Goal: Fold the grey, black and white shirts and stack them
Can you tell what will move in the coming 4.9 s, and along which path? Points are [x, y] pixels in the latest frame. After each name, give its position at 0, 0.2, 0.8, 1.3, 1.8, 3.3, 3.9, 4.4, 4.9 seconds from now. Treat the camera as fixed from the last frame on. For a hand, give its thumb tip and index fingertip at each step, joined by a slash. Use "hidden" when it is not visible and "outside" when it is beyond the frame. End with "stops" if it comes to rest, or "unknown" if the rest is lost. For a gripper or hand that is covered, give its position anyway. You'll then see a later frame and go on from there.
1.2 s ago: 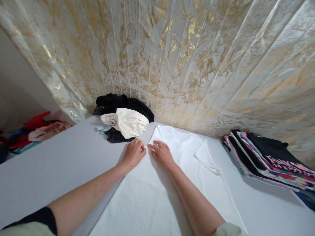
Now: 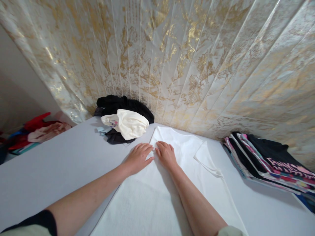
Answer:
left hand: [153, 157]/[155, 150] [151, 154]/[151, 153] [150, 154]/[148, 153] [149, 153]/[148, 152] [147, 153]/[148, 152] [147, 153]/[148, 152] [148, 151]/[148, 150] [157, 138]/[157, 138] [162, 144]/[163, 136]
right hand: [157, 148]/[155, 144] [159, 148]/[157, 143] [160, 148]/[158, 143] [156, 148]/[157, 139] [161, 146]/[162, 140] [163, 145]/[162, 143] [162, 146]/[161, 141] [163, 146]/[162, 141] [165, 146]/[165, 141]

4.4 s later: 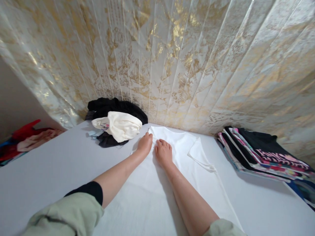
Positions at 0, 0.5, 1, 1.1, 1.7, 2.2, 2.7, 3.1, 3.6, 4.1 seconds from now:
white shirt: [162, 182] [163, 183] [162, 182] [162, 182] [163, 181] [169, 176] [169, 179] [166, 180] stops
left hand: [151, 138]/[151, 139] [157, 144]/[157, 137] [154, 137]/[154, 133] [152, 134]/[153, 132] [155, 133]/[154, 128] [157, 133]/[154, 128] [157, 133]/[156, 126] [160, 141]/[157, 135] [163, 139]/[158, 131] [157, 182]/[161, 173]
right hand: [157, 147]/[157, 142] [160, 146]/[159, 141] [160, 147]/[157, 140] [159, 147]/[157, 141] [158, 146]/[159, 142] [197, 141]/[194, 141] [192, 144]/[196, 140] [191, 144]/[195, 141] [189, 150]/[194, 145] [190, 149]/[195, 144]

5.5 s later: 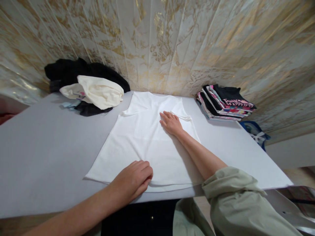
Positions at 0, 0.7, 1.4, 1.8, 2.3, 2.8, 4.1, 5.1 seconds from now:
left hand: [148, 178]/[149, 182] [103, 179]/[104, 181] [154, 143]/[154, 129] [139, 146]/[137, 132] [151, 133]/[150, 123] [150, 133]/[150, 123] [136, 168]/[139, 147] [126, 151]/[125, 135]
right hand: [162, 121]/[161, 114] [162, 121]/[161, 114] [162, 121]/[161, 114] [162, 121]/[161, 114] [157, 137]/[158, 125] [172, 142]/[170, 131] [189, 168]/[187, 151] [206, 165]/[210, 167]

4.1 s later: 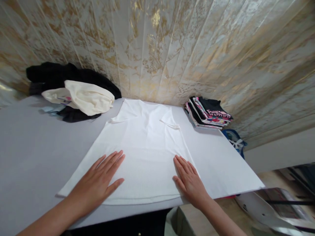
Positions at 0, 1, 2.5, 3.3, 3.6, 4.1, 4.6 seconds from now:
left hand: [122, 178]/[126, 156] [112, 161]/[112, 144] [124, 144]/[122, 130] [132, 123]/[128, 114] [132, 122]/[129, 115] [131, 121]/[130, 115] [156, 124]/[159, 123]
right hand: [176, 175]/[175, 158] [192, 172]/[195, 174] [170, 147]/[169, 137] [165, 127]/[168, 121] [182, 123]/[180, 124] [177, 125]/[180, 127] [180, 128]/[182, 131]

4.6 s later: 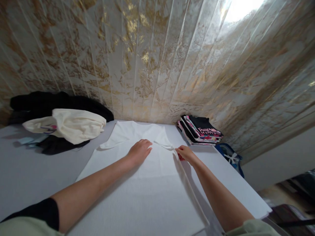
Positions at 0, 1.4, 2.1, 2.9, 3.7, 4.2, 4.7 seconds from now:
white shirt: [139, 173] [147, 180] [135, 179] [127, 184] [128, 184] stops
left hand: [150, 148]/[153, 146] [176, 147]/[175, 145] [161, 139]/[160, 141] [148, 147]/[153, 147] [147, 147]/[152, 144] [154, 161]/[154, 148] [134, 155]/[134, 145]
right hand: [176, 149]/[177, 152] [197, 208]/[198, 211] [176, 213]/[177, 213] [156, 235]/[148, 227] outside/[147, 234] [157, 218]/[153, 194] [156, 169]/[156, 156]

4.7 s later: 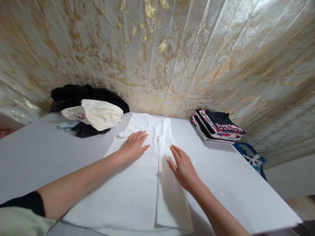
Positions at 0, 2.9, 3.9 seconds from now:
white shirt: [144, 169] [149, 157] [152, 164]
left hand: [148, 145]/[147, 136] [143, 170]/[148, 158] [152, 203]/[166, 188]
right hand: [169, 159]/[169, 147] [146, 124]/[147, 126] [152, 136]/[149, 131]

